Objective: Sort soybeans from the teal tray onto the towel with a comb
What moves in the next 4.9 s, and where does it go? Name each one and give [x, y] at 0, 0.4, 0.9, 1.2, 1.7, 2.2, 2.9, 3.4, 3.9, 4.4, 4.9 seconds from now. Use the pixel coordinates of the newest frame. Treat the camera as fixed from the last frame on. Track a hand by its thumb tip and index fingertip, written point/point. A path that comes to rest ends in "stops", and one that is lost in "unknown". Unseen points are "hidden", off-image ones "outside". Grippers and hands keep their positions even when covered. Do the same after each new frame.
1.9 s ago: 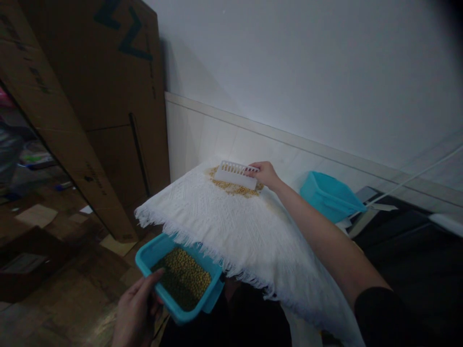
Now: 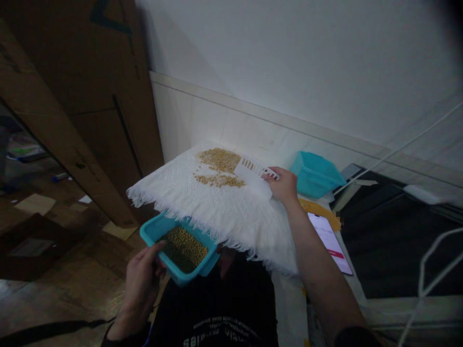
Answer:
teal plastic tray of soybeans: [180, 248] [181, 250] [179, 249] [178, 250] [178, 252] [177, 250] [176, 250] [183, 253] [167, 250] [163, 248] [162, 247]
white plastic comb: [255, 177] [252, 176] [240, 174] [233, 176] [232, 172] [213, 164] [214, 175] [213, 169] [206, 180] [204, 180] [195, 182]
left hand: [166, 244]/[160, 260] [166, 244]/[161, 261] [164, 244]/[158, 263] [163, 244]/[157, 261] [161, 244]/[156, 262] [161, 242]/[157, 261] [160, 242]/[156, 261] [166, 243]/[161, 264] [148, 243]/[141, 261] [143, 242]/[137, 260] [142, 240]/[135, 260]
right hand: [265, 176]/[264, 170] [259, 174]/[261, 173] [246, 176]/[247, 181] [240, 178]/[241, 182] [239, 171]/[241, 172] [218, 163]/[222, 165] [223, 175]/[223, 175] [221, 165]/[224, 168] [212, 177]/[215, 180] [209, 179]/[212, 182] [201, 184]/[205, 188]

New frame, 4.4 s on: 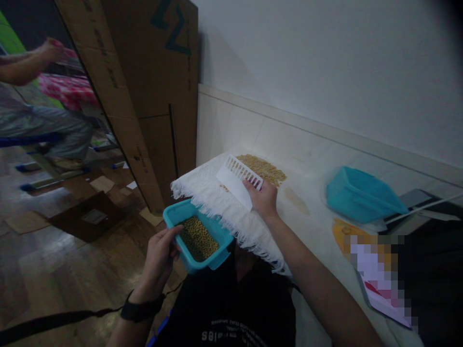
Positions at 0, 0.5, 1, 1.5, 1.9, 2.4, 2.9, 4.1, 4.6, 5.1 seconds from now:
white plastic comb: [239, 181] [231, 182] [227, 188] [242, 182] [239, 181] [237, 182] [234, 183] [238, 181] [245, 180] [242, 181]
right hand: [245, 181]/[246, 184] [237, 185]/[239, 189] [237, 188]/[238, 190] [249, 180]/[251, 184] [246, 181]/[248, 185] [244, 181]/[246, 184] [241, 181]/[243, 184] [246, 180]/[247, 186] [254, 176]/[253, 181] [249, 177]/[251, 183]

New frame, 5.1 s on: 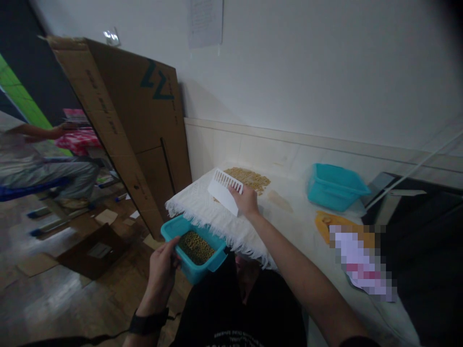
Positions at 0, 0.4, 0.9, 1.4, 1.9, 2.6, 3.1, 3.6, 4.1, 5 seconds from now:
teal plastic tray of soybeans: [194, 248] [194, 248] [195, 248] [195, 247] [194, 248] [194, 247] [195, 248] [204, 252] stops
white plastic comb: [225, 191] [225, 191] [223, 192] [221, 193] [219, 196] [212, 200] [207, 208] [245, 187] [235, 192] [234, 194]
left hand: [179, 238]/[176, 251] [180, 237]/[177, 250] [180, 238]/[176, 252] [181, 238]/[175, 253] [180, 238]/[176, 253] [180, 236]/[176, 251] [181, 238]/[177, 251] [191, 247]/[189, 259] stops
right hand: [230, 187]/[233, 192] [230, 188]/[232, 192] [228, 189]/[230, 194] [226, 190]/[229, 194] [224, 192]/[227, 197] [218, 197]/[224, 204] [213, 202]/[219, 207] [253, 182]/[257, 183] [242, 190]/[245, 193] [240, 191]/[244, 195]

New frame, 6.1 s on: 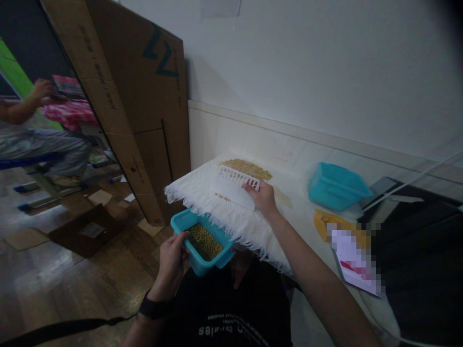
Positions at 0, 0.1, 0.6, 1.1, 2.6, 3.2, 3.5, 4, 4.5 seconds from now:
white plastic comb: [237, 186] [237, 187] [235, 189] [235, 189] [224, 204] [242, 185] [244, 184] [239, 187] [237, 189]
right hand: [243, 184]/[245, 187] [243, 184]/[245, 188] [242, 186]/[244, 189] [243, 185]/[244, 189] [233, 200]/[236, 198] [250, 180]/[252, 183] [254, 180]/[255, 182] [249, 181]/[250, 183] [247, 182]/[248, 185]

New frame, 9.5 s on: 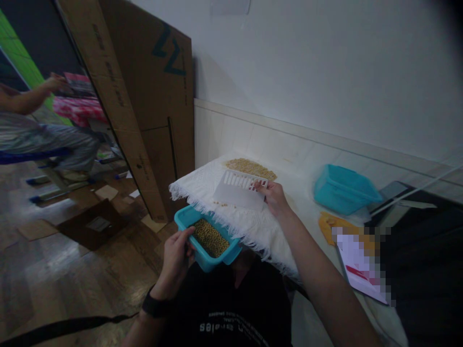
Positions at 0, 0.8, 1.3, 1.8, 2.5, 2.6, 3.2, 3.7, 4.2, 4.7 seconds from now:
teal plastic tray of soybeans: [208, 236] [212, 240] [209, 237] [209, 237] [205, 235] [205, 235] [215, 242] stops
white plastic comb: [240, 190] [245, 195] [241, 197] [237, 196] [236, 197] [240, 188] [265, 182] [254, 182] [249, 186] [248, 191]
left hand: [194, 228]/[190, 243] [198, 230]/[196, 246] [196, 228]/[193, 246] [195, 229]/[192, 244] [192, 227]/[189, 242] [192, 227]/[189, 242] [203, 232]/[200, 245] stops
right hand: [253, 183]/[252, 185] [256, 186]/[254, 187] [252, 191]/[251, 189] [246, 194]/[244, 189] [246, 192]/[245, 189] [254, 184]/[253, 181] [283, 173]/[279, 176] [270, 178]/[271, 176] [264, 180]/[263, 179] [262, 183]/[261, 183]

